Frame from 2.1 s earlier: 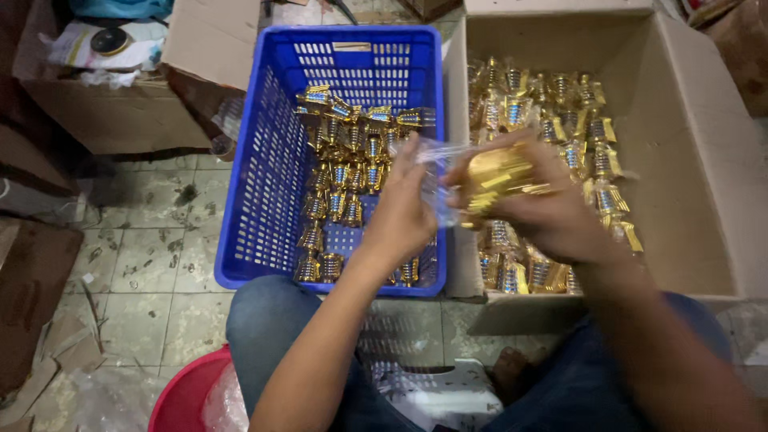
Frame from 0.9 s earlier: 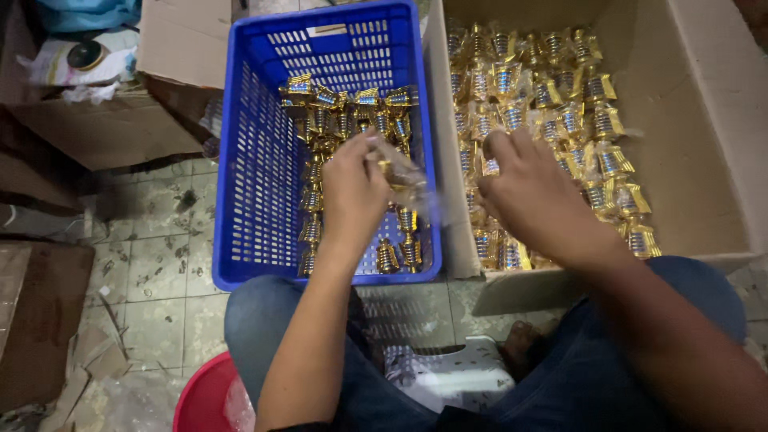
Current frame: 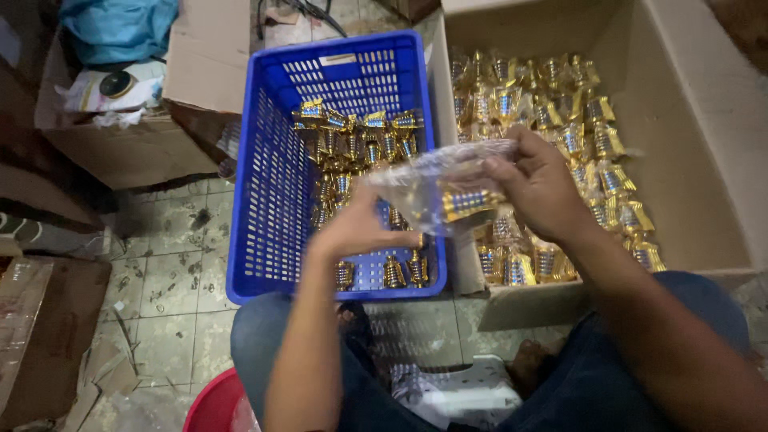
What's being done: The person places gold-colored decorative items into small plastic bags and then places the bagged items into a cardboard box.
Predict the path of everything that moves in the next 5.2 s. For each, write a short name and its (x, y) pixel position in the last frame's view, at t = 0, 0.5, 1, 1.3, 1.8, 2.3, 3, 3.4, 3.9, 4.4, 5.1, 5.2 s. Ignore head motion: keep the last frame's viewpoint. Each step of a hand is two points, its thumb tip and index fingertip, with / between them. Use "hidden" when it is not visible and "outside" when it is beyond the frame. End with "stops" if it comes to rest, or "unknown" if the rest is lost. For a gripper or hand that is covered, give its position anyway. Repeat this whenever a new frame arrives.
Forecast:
gold ribbed ornament: (468, 206) (456, 211) (461, 227) (455, 239) (459, 240) (426, 229) (435, 221) (434, 211) (415, 196) (438, 199) (617, 211) (605, 223)
small clear plastic bag: (442, 182) (452, 163) (462, 203) (448, 218) (453, 224) (426, 205) (431, 217) (429, 210) (413, 196) (432, 189) (611, 212) (598, 224)
left hand: (424, 234)/(402, 185) (402, 158)/(429, 143) (446, 175)/(471, 183) (454, 209)/(437, 148) (454, 188)/(425, 199) (414, 191)/(399, 202) (429, 194)/(410, 205) (423, 194)/(408, 203) (383, 182)/(379, 184) (435, 200)/(425, 204) (488, 231)/(502, 220) (514, 242)/(532, 233)
right hand: (484, 162)/(487, 161) (506, 131)/(463, 141) (481, 154)/(462, 166) (462, 208)/(436, 177) (447, 188)/(443, 187) (429, 211)/(423, 193) (433, 198)/(436, 175) (429, 198)/(431, 192) (440, 203)/(426, 172) (427, 196)/(439, 182) (615, 233)/(595, 199) (609, 246)/(578, 213)

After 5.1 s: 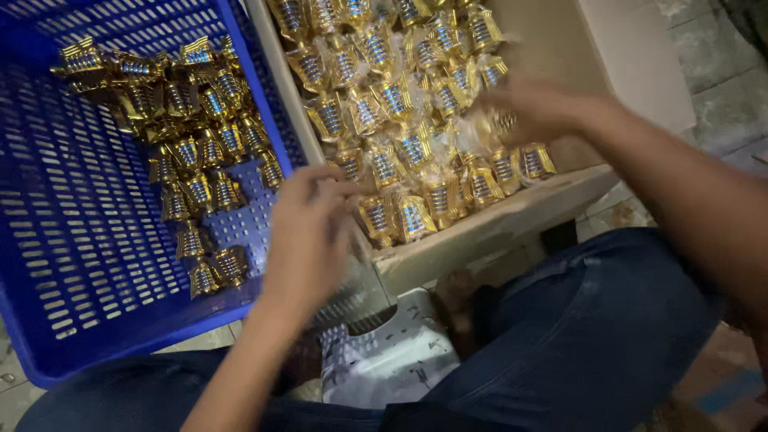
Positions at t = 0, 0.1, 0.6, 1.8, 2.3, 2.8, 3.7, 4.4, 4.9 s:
gold ribbed ornament: (498, 125) (488, 140) (459, 165) hidden hidden hidden hidden hidden hidden
small clear plastic bag: (492, 127) (482, 142) (456, 167) hidden hidden hidden hidden hidden hidden
gold ribbed ornament: hidden hidden hidden hidden (239, 47) (200, 70) (353, 212) (349, 167) (350, 190)
small clear plastic bag: hidden hidden hidden hidden hidden hidden (213, 209) (159, 201) (213, 223)
left hand: (348, 208)/(360, 191) (385, 210)/(402, 193) (424, 191)/(426, 190) unknown
right hand: (499, 152)/(474, 114) (496, 165)/(460, 134) (482, 199)/(441, 155) (340, 77)/(340, 63) (241, 105)/(232, 65) (172, 90)/(188, 66) (321, 190)/(313, 197) (305, 153)/(297, 146) (308, 222)/(291, 188)

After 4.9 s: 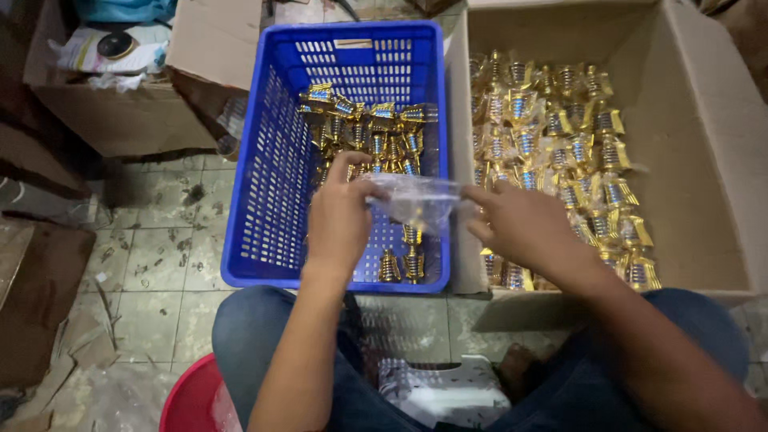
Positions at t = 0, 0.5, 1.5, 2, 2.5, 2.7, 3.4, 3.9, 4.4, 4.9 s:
gold ribbed ornament: (519, 209) (515, 224) (446, 205) (448, 221) (472, 229) (489, 225) (448, 207) (468, 216) (466, 254) (491, 275)
small clear plastic bag: (414, 200) (423, 174) (448, 184) (433, 197) (473, 210) (487, 203) (434, 173) (465, 201) (462, 234) (488, 267)
left hand: (360, 195)/(383, 205) (381, 214)/(395, 136) (422, 211)/(446, 154) (417, 187)/(387, 130) (436, 193)/(467, 169) (477, 228)/(484, 162) (386, 150)/(410, 148) (444, 177)/(473, 181) (470, 227)/(463, 198) (475, 254)/(458, 238)
right hand: (474, 223)/(463, 200) (492, 261)/(485, 156) (440, 233)/(440, 178) (478, 206)/(492, 205) (504, 188)/(516, 192) (517, 164)/(522, 182) (477, 146)/(451, 142) (485, 153)/(479, 161) (471, 220)/(463, 213) (487, 245)/(473, 237)

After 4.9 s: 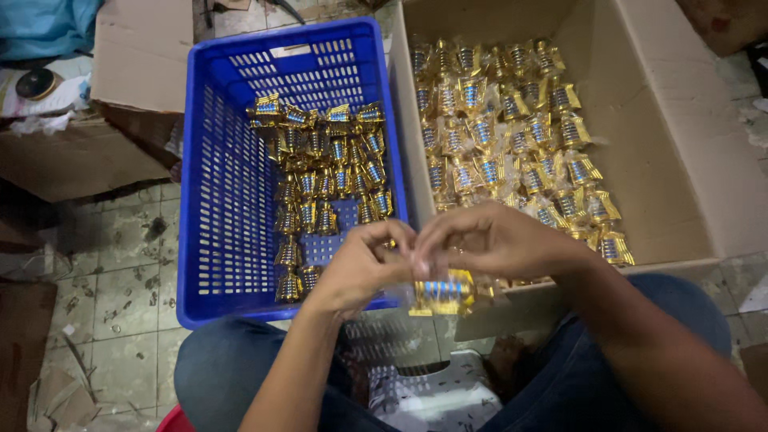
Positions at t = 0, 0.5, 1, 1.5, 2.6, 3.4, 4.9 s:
gold ribbed ornament: (444, 292) (423, 266) (407, 237) (397, 236) (382, 206) (424, 184) hidden
small clear plastic bag: (439, 283) (419, 251) (408, 229) (392, 222) (367, 207) (407, 181) hidden
left hand: (427, 269)/(409, 254) (419, 239)/(402, 224) (429, 240)/(392, 248) (394, 217)/(373, 235) (336, 193)/(326, 195) (403, 221)/(403, 218) (429, 246)/(435, 235)
right hand: (432, 263)/(417, 257) (421, 247)/(408, 224) (423, 208)/(427, 208) (396, 230)/(389, 206) (417, 189)/(410, 192) (422, 186)/(429, 162) (714, 190)/(685, 154)

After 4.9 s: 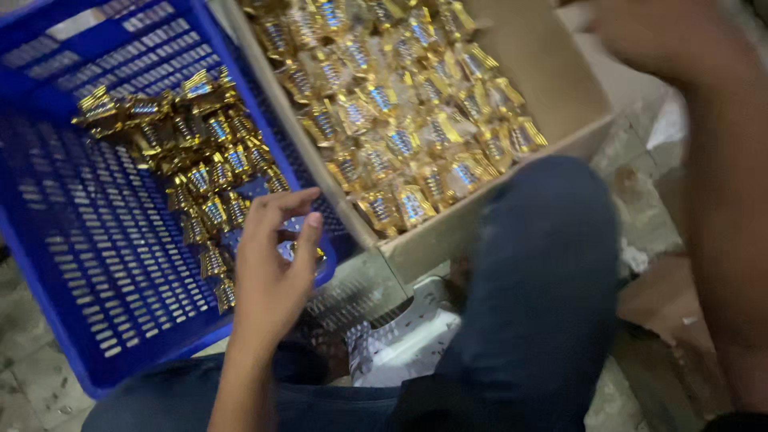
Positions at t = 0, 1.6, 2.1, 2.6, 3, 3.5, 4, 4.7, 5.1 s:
gold ribbed ornament: hidden hidden hidden (293, 167) (279, 181) (159, 118) (388, 172) (368, 169) (361, 166)
small clear plastic bag: hidden hidden hidden hidden outside outside (164, 235) (236, 212) (230, 202)

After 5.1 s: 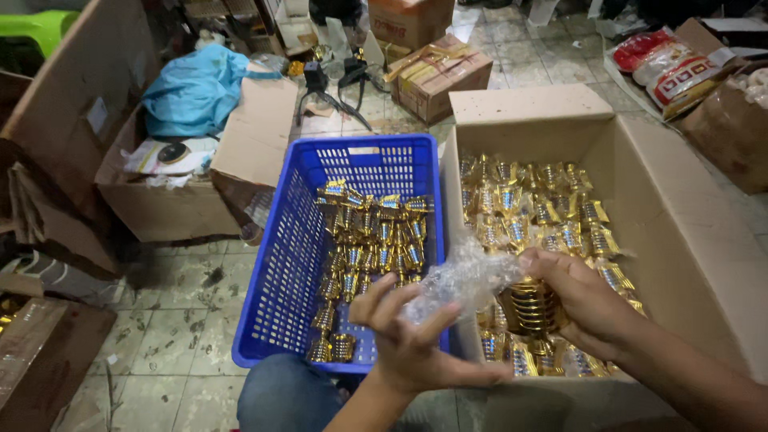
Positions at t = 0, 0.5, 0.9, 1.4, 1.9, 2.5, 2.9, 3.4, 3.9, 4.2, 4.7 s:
gold ribbed ornament: (532, 305) (538, 276) (527, 281) (529, 275) (491, 281) (446, 288) (435, 292) (422, 297) (410, 301) (452, 292) (482, 303)
small clear plastic bag: (462, 282) (456, 253) (448, 272) (444, 258) (442, 266) (432, 287) (442, 271) (417, 274) (395, 290) (433, 268) (476, 281)
left hand: (497, 344)/(445, 301) (407, 258)/(397, 259) (426, 282)/(427, 257) (393, 276)/(412, 259) (393, 276)/(412, 245) (432, 311)/(434, 256) (424, 325)/(427, 263) (385, 294)/(401, 263) (353, 267)/(369, 247) (413, 319)/(381, 240) (474, 280)/(468, 270)
right hand: (522, 265)/(521, 272) (541, 232)/(528, 241) (496, 257)/(494, 267) (495, 264)/(497, 261) (507, 304)/(484, 268) (454, 314)/(436, 268) (444, 298)/(433, 288) (416, 298)/(412, 278) (452, 308)/(456, 300) (463, 295)/(467, 256) (522, 270)/(510, 271)

